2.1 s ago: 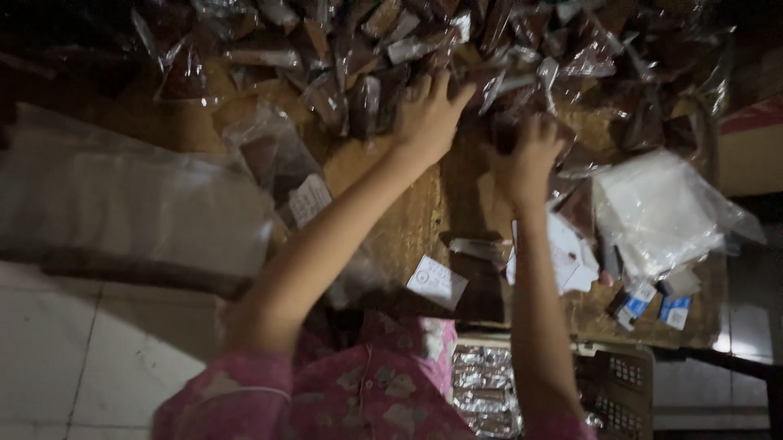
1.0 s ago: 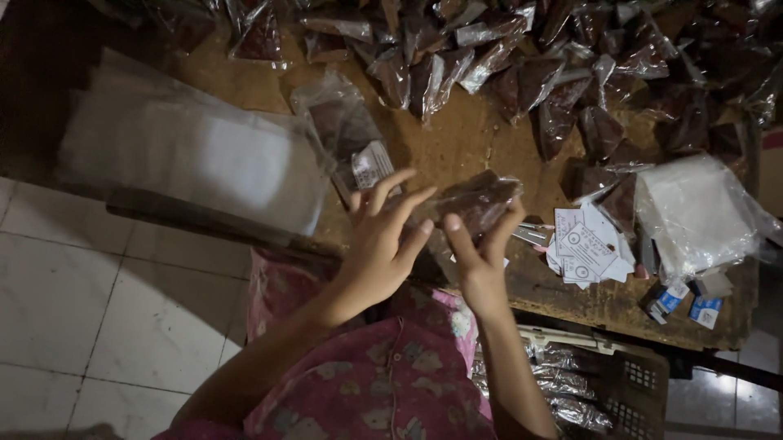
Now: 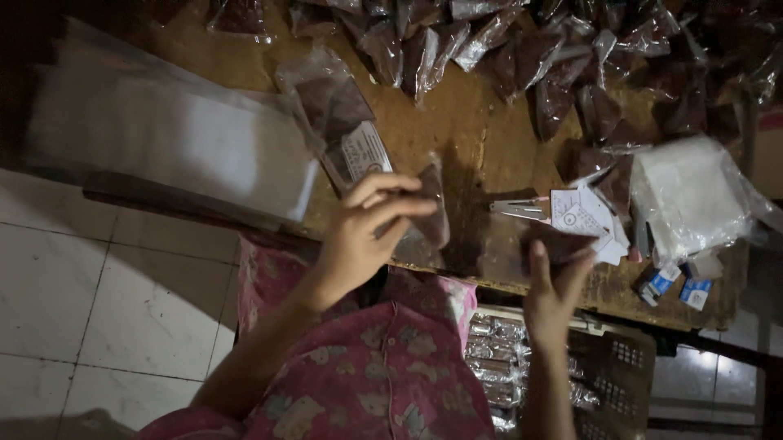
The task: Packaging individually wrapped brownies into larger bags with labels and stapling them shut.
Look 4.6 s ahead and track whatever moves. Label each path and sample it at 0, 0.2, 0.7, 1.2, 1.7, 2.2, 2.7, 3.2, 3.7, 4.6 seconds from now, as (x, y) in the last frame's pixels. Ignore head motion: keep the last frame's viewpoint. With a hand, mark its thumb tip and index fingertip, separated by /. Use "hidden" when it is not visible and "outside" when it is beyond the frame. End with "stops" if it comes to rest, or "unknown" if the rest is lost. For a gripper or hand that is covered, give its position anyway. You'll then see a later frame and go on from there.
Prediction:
clear plastic bag of brownies with label: (345, 137) (345, 137) (352, 148) (366, 153) (380, 182) (480, 229) (469, 239) (439, 266) (438, 255) (428, 259)
metal stapler with pink tip: (519, 209) (519, 209) (519, 209) (519, 209) (519, 209) (519, 209) (519, 209) hidden hidden (519, 193)
wrapped triangular brownie: (426, 205) (434, 242) (412, 262) (406, 214) hidden hidden hidden hidden hidden hidden
wrapped triangular brownie: (560, 247) (456, 220) (425, 271) (417, 235) hidden hidden hidden hidden hidden hidden
left hand: (412, 216)/(433, 203) (427, 238)/(440, 247) (394, 243)/(397, 235) (430, 247)/(427, 244) (451, 299)/(445, 300) (457, 243)/(503, 190) (458, 262)/(466, 213) (447, 270)/(443, 249) (457, 258)/(440, 229) (462, 319)/(449, 274)
right hand: (531, 241)/(557, 241) (454, 225)/(488, 195) (416, 268)/(427, 239) (416, 242)/(410, 242) (438, 269)/(419, 241) (558, 267)/(548, 275) (528, 279)/(561, 230) (466, 268)/(486, 239) (458, 264)/(453, 248) (525, 206)/(525, 184)

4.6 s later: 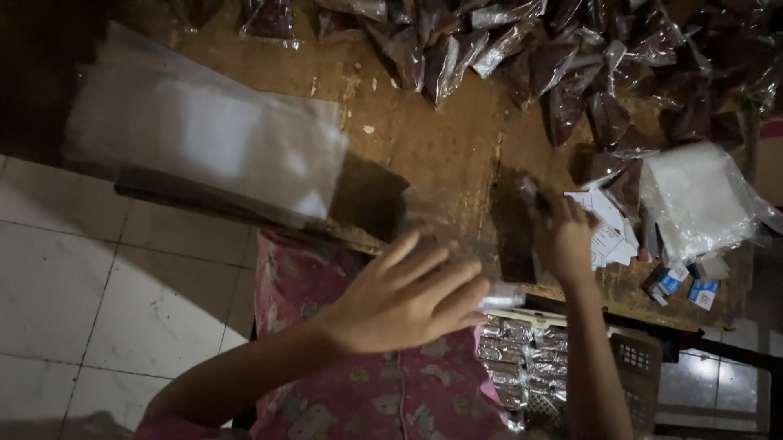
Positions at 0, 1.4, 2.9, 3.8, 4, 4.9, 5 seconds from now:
clear plastic bag of brownies with label: (455, 257) (476, 224) (575, 428) (546, 402) (556, 396) hidden hidden
left hand: (491, 312)/(481, 269) (495, 257)/(455, 203) (464, 310)/(465, 312) (384, 233)/(382, 232) (345, 213)/(331, 207) (311, 152)/(307, 164) (304, 146)/(297, 172)
right hand: (541, 213)/(540, 192) (562, 158)/(542, 167) (548, 400)/(531, 390) (549, 412)/(572, 420) (642, 371)/(666, 386) outside outside

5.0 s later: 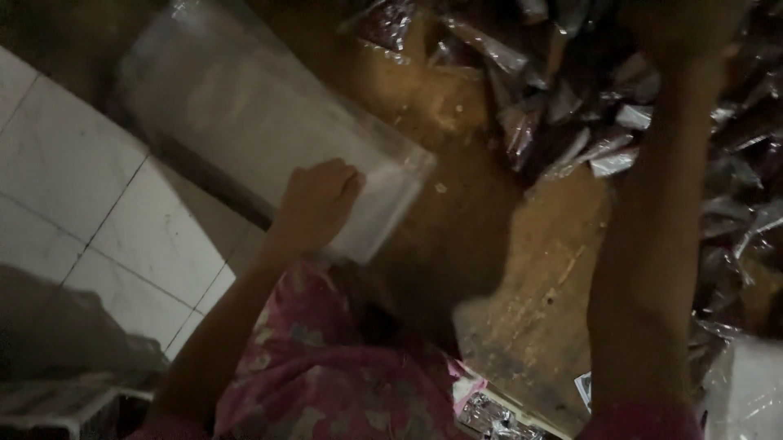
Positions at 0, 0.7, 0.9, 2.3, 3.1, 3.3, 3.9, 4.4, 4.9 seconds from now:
long clear plastic bag: (288, 141) (286, 193) (322, 222) (341, 204) (327, 195) (332, 198) (342, 222) stops
pair of wrapped brownies: hidden (649, 218) (500, 287) (527, 393) (490, 336) (483, 339) (431, 314) (431, 331) (431, 331)
wrapped triangular brownie: hidden hidden hidden (530, 221) (530, 221) (530, 221) (530, 221) (530, 204) (494, 264)
wrapped triangular brownie: hidden hidden hidden hidden (571, 285) (571, 285) (571, 285) (574, 290) (572, 356)
left hand: (360, 174)/(341, 201) (388, 229)/(357, 238) (415, 275)/(412, 271) (491, 363)/(490, 351) (422, 285)/(402, 267) (403, 301)/(398, 292) (421, 352)/(415, 342) (511, 237)/(537, 219) (472, 258)/(464, 241)
right hand: (613, 8)/outside (603, 199)/(658, 184) (485, 304)/(485, 265) (549, 360)/(547, 339) (464, 321)/(510, 297) (461, 337)/(497, 302) (428, 316)/(431, 304) (557, 292)/(581, 294) (534, 358)/(575, 350)

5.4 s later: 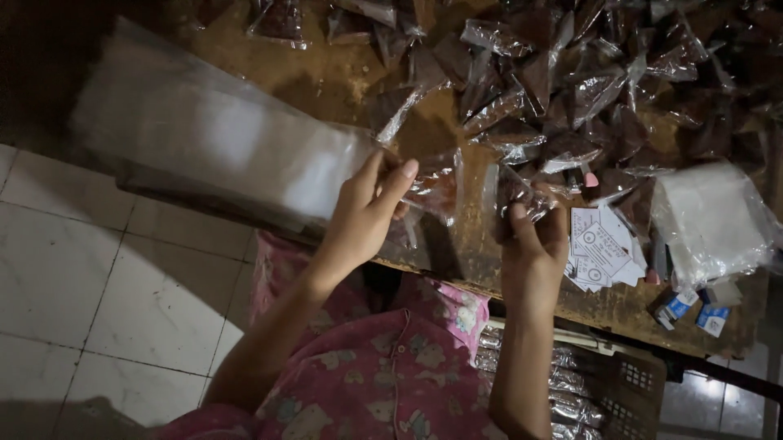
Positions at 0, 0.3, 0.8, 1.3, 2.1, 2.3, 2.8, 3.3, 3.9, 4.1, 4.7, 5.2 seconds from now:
long clear plastic bag: (300, 165) (300, 165) (300, 165) (311, 163) (333, 148) (346, 150) (381, 112) (368, 171) (368, 171) (368, 171) (371, 185) (368, 174)
pair of wrapped brownies: (399, 226) (399, 226) (395, 210) (392, 196) (354, 186) (365, 179) hidden hidden hidden (369, 185) (369, 182) (360, 168)
wrapped triangular brownie: (433, 186) (424, 186) (445, 228) (436, 247) (386, 214) hidden hidden hidden hidden hidden hidden hidden
wrapped triangular brownie: (514, 199) (523, 230) (492, 212) (452, 245) (396, 221) hidden hidden hidden hidden hidden hidden hidden
wrapped triangular brownie: (391, 112) (391, 112) (391, 112) (391, 112) (391, 112) (391, 112) (396, 102) (401, 91) (434, 152) (461, 174) (415, 255) (417, 211)
wrapped triangular brownie: hidden hidden hidden hidden hidden (515, 139) (508, 127) (500, 153) (462, 161) (474, 172) (427, 255) (429, 225)
left hand: (414, 167)/(407, 181) (399, 172)/(395, 185) (435, 200)/(426, 204) (417, 223)/(411, 180) (385, 223)/(386, 200) (401, 217)/(391, 195) (457, 195)/(438, 176) (408, 118)/(381, 96) (423, 183)/(423, 178) (446, 244)/(436, 211) (406, 248)/(408, 244) (425, 242)/(423, 239)
right hand: (512, 209)/(528, 189) (508, 232)/(516, 229) (506, 222)/(532, 190) (427, 269)/(436, 224) (406, 230)/(402, 219) (413, 223)/(409, 199) (482, 159)/(477, 156) (472, 157)/(515, 145) (474, 158)/(480, 147) (443, 180)/(489, 146) (419, 247)/(413, 236) (431, 241)/(421, 234)

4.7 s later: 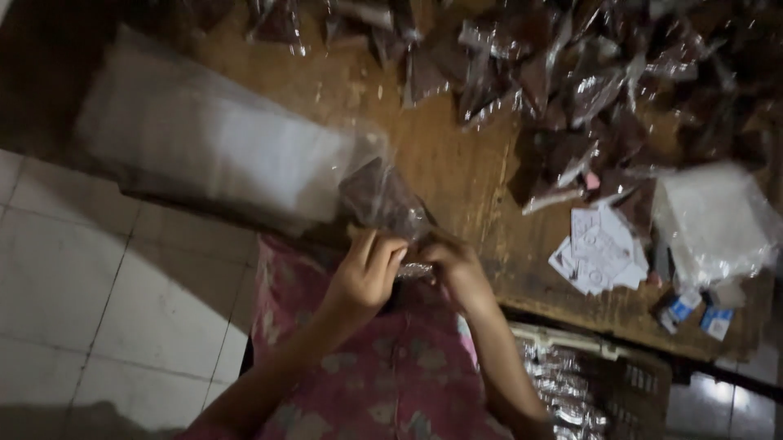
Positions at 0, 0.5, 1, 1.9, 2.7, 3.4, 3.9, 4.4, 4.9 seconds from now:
long clear plastic bag: (369, 189) (367, 178) (357, 174) (371, 175) (362, 179) (363, 176) (365, 177) (360, 155) (390, 169)
pair of wrapped brownies: (367, 187) (359, 173) (348, 166) (359, 171) (348, 169) (344, 164) (345, 169) (345, 132) (362, 131)
wrapped triangular brownie: (414, 259) (415, 216) hidden hidden hidden hidden hidden hidden hidden
wrapped triangular brownie: (426, 259) (428, 229) hidden hidden hidden hidden hidden hidden hidden
pair of wrapped brownies: hidden hidden hidden (477, 181) (449, 264) (497, 274) (448, 248) (391, 214) (426, 208)
left hand: (405, 252)/(407, 248) (424, 247)/(422, 244) (405, 227)/(404, 196) (459, 200)/(450, 183) (432, 277)/(437, 236) (425, 256)/(421, 252) (444, 278)/(440, 248) (384, 215)/(382, 225) (358, 90)/(339, 94)
right hand: (418, 251)/(413, 240) (430, 246)/(421, 238) (429, 237)/(431, 206) (484, 198)/(504, 175) (426, 268)/(455, 236) (488, 304)/(510, 267) (432, 269)/(444, 235) (425, 247)/(426, 240) (457, 218)/(447, 215)

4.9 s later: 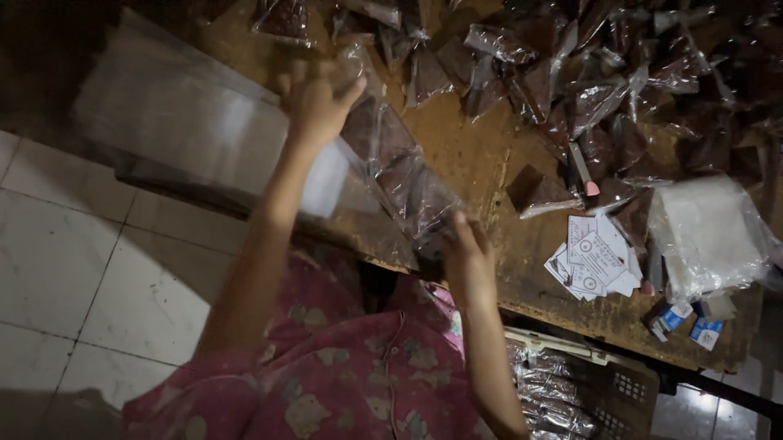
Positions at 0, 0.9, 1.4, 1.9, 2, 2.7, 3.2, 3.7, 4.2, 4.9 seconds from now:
long clear plastic bag: (391, 165) (401, 175) (394, 176) (383, 183) (386, 178) (391, 180) (382, 173) (383, 170) (371, 161) (374, 162)
white printed label: (599, 254) (593, 256) (597, 263) (481, 265) (487, 257) (423, 196) (430, 192) (418, 184) (382, 166) (387, 159)
wrapped triangular brownie: (546, 196) (546, 196) (546, 196) (546, 196) (546, 196) (546, 196) (546, 196) (546, 196) (546, 196) (528, 188)
left hand: (363, 83)/(342, 86) (439, 188)/(414, 143) (427, 191)/(404, 147) (395, 175)/(382, 134) (392, 176)/(380, 136) (393, 172)/(388, 134) (387, 174)/(388, 140) (390, 173)/(388, 138) (397, 164)/(378, 111) (530, 129)/(534, 90)
right hand: (458, 216)/(447, 213) (594, 264)/(640, 268) (611, 266)/(619, 266) (498, 279)/(504, 267) (497, 277)/(504, 267) (441, 202)/(440, 213) (438, 210)/(440, 211) (435, 192)/(432, 204) (464, 204)/(434, 219) (504, 194)/(548, 178)

